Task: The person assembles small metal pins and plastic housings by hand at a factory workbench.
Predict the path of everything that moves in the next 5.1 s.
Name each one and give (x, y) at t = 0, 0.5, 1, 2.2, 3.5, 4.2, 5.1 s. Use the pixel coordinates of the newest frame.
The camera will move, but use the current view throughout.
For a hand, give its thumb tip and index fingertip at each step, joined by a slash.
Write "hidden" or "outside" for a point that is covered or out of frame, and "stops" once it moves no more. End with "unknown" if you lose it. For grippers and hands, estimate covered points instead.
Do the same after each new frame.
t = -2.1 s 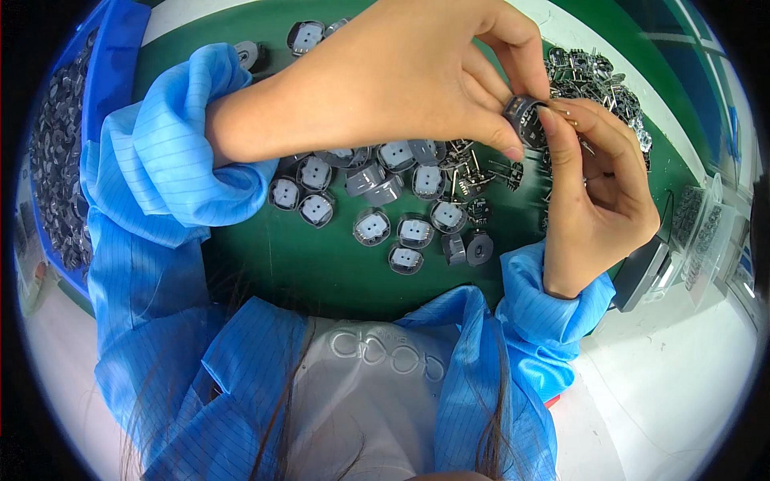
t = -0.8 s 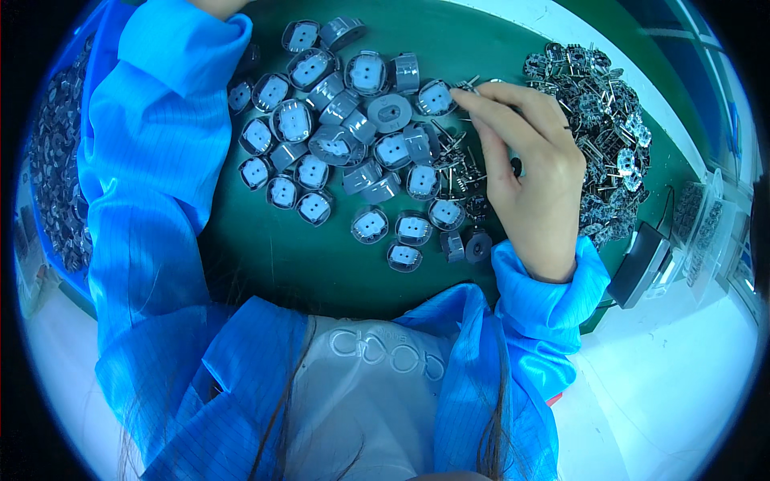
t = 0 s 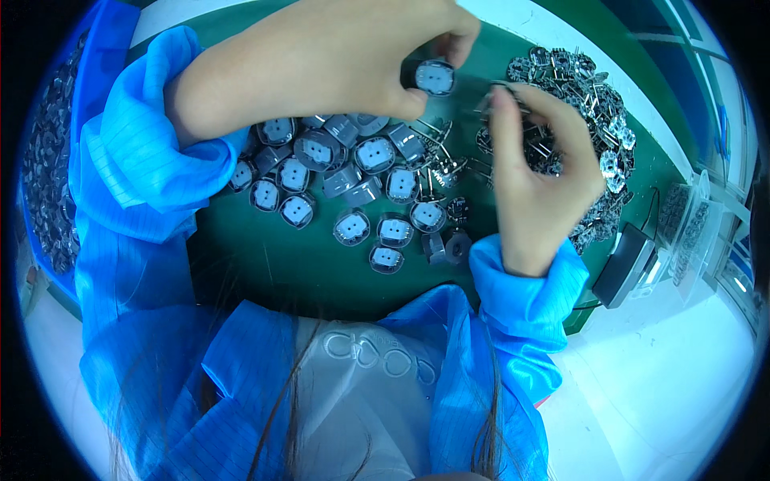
gray plastic plug housing: (434, 78) (459, 95) (467, 130) (485, 123) hidden hidden hidden
two-prong metal pin insert: (493, 103) (496, 102) (492, 125) (505, 124) hidden hidden hidden
gray plastic plug housing: (376, 75) (376, 75) (376, 75) (376, 75) (376, 75) (376, 75) (473, 111)
two-prong metal pin insert: hidden hidden hidden hidden (468, 78) (483, 76) (510, 115)
left hand: (410, 90)/(427, 55) (442, 113)/(459, 79) (441, 149)/(466, 118) (476, 150)/(486, 117) outside unknown
right hand: (493, 104)/(502, 92) (503, 122)/(507, 82) (486, 139)/(507, 114) (513, 123)/(534, 95) (473, 99)/(477, 84) (487, 95)/(511, 78) (518, 111)/(548, 78)

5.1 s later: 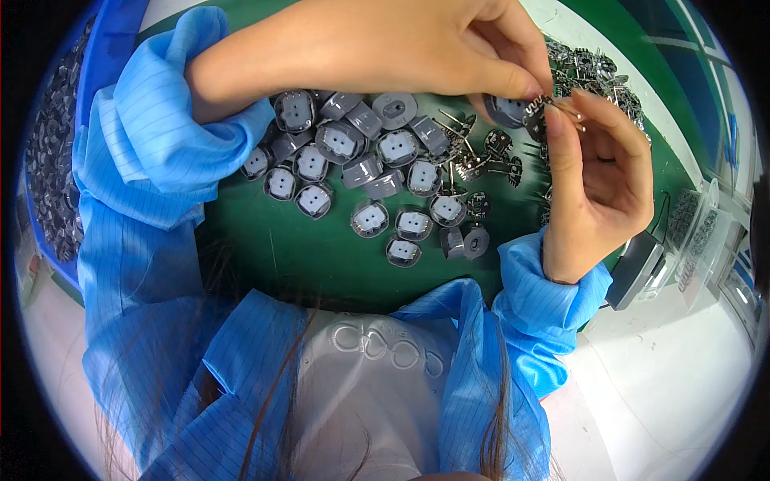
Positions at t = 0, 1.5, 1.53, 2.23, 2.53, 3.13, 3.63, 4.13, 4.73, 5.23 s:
gray plastic plug housing: (507, 109) (514, 112) (509, 111) (536, 113) (529, 119) (523, 109) (548, 82) outside stops
two-prong metal pin insert: (544, 117) (537, 124) (531, 121) (555, 121) (551, 132) (540, 112) (558, 84) outside stops
gray plastic plug housing: hidden hidden hidden hidden hidden hidden hidden hidden (460, 53) (482, 77)
two-prong metal pin insert: hidden hidden hidden hidden hidden hidden hidden hidden (526, 114) (565, 93)
left hand: (533, 108)/(530, 106) (518, 159)/(530, 94) (520, 158)/(538, 96) (516, 147)/(561, 121) (511, 153)/(546, 114) (512, 125)/(526, 100) (513, 45)/(533, 33) outside (455, 71)/(478, 46) (464, 83)/(502, 69)
right hand: (552, 113)/(582, 85) (543, 120)/(562, 105) (539, 120)/(559, 105) (553, 115)/(570, 104) (557, 122)/(572, 110) (537, 112)/(563, 80) (531, 99)/(554, 62) (471, 114)/(469, 87) (536, 126)/(548, 129) (581, 123)/(575, 86)

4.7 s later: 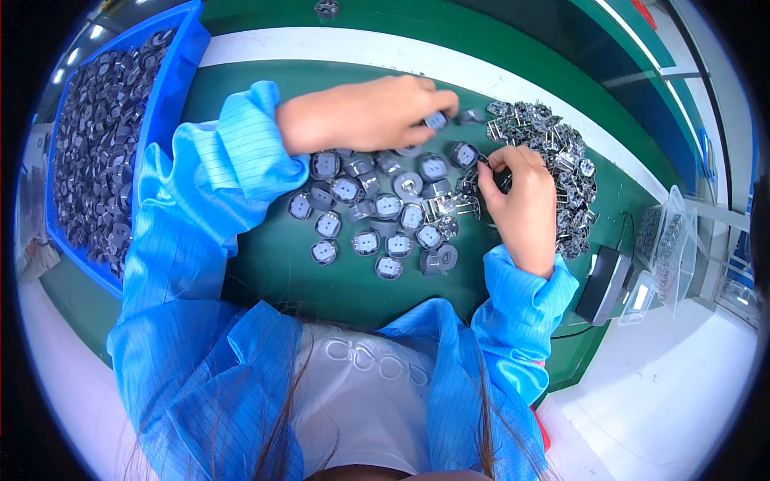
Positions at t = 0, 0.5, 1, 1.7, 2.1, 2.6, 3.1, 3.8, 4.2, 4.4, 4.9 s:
gray plastic plug housing: (436, 120) (451, 134) (485, 137) (493, 144) (490, 146) (490, 140) (493, 132) (466, 51) (446, 41) (436, 37) (411, 26)
two-prong metal pin insert: (485, 162) (509, 136) (517, 144) (505, 144) (500, 146) (498, 142) (494, 145) (470, 49) (449, 39) (439, 35) (411, 24)
left hand: (432, 133)/(448, 115) (437, 141)/(463, 129) (474, 172)/(476, 151) (483, 167)/(501, 144) (477, 164)/(495, 144) (479, 153)/(492, 139) (479, 142)/(505, 127) (463, 42)/(467, 26) (455, 39)/(467, 38) (462, 42)/(471, 38) (463, 141)/(480, 131)
right hand: (493, 171)/(502, 172) (522, 160)/(513, 133) (514, 158)/(526, 143) (511, 152)/(522, 144) (504, 152)/(514, 143) (504, 146)/(515, 133) (493, 153)/(508, 126) (502, 155)/(499, 120) (504, 153)/(508, 131) (501, 156)/(508, 144) (521, 160)/(526, 140)

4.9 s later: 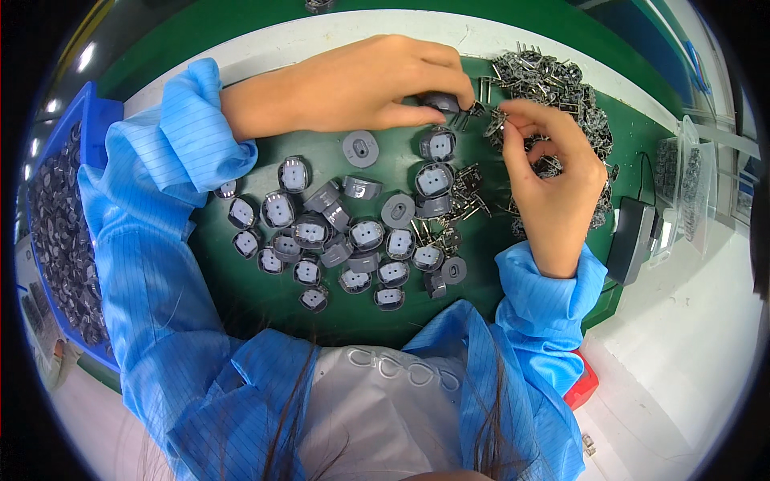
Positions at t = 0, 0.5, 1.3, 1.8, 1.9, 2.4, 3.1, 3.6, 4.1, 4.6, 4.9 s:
gray plastic plug housing: (440, 102) (451, 88) (461, 124) (460, 135) (459, 134) (467, 124) hidden hidden hidden hidden (238, 24)
two-prong metal pin insert: (497, 124) (501, 120) (477, 128) (471, 139) (469, 138) (471, 143) hidden hidden hidden hidden hidden
gray plastic plug housing: (438, 144) (438, 144) (438, 144) (438, 144) (438, 144) (438, 144) (438, 144) (447, 120) (453, 127) (459, 137) (458, 137)
two-prong metal pin insert: hidden hidden hidden hidden hidden hidden (471, 129) (499, 128) (478, 138) (475, 138) (471, 136)
left hand: (433, 123)/(451, 104) (469, 107)/(482, 95) (456, 156)/(462, 105) (452, 155)/(459, 118) (450, 155)/(460, 119) (448, 144)/(469, 108) outside (424, 151)/(459, 123) (446, 161)/(468, 121) (443, 155)/(455, 118) (446, 158)/(456, 124)
right hand: (513, 129)/(514, 103) (519, 128)/(516, 100) (493, 141)/(501, 117) (493, 132)/(500, 119) (490, 132)/(499, 118) (474, 140)/(477, 91) (492, 134)/(482, 110) (512, 126)/(504, 99) (491, 138)/(500, 117) (487, 139)/(497, 125) (483, 138)/(494, 127)

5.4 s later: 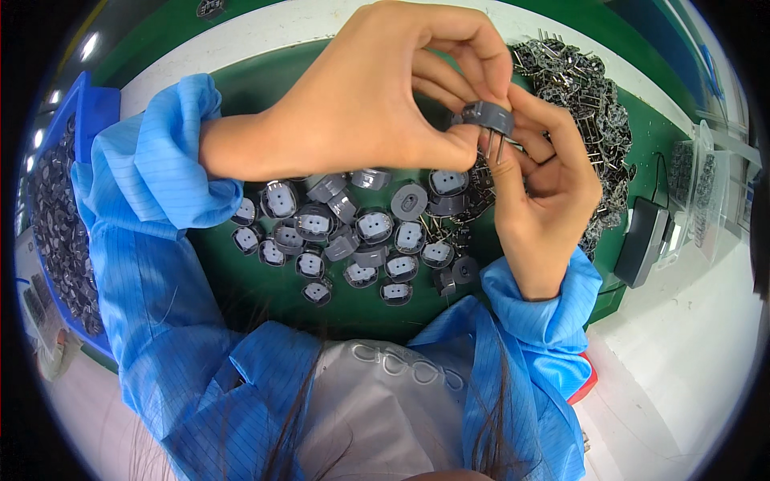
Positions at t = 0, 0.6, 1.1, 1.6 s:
gray plastic plug housing: hidden (458, 122) (463, 104) (469, 126)
two-prong metal pin insert: hidden (473, 160) (518, 120) (486, 129)
left hand: (462, 137)/(486, 92) outside (448, 125)/(480, 94) (459, 166)/(481, 122)
right hand: (490, 137)/(502, 89) (491, 168)/(486, 150) (530, 141)/(533, 119) (492, 150)/(497, 111)

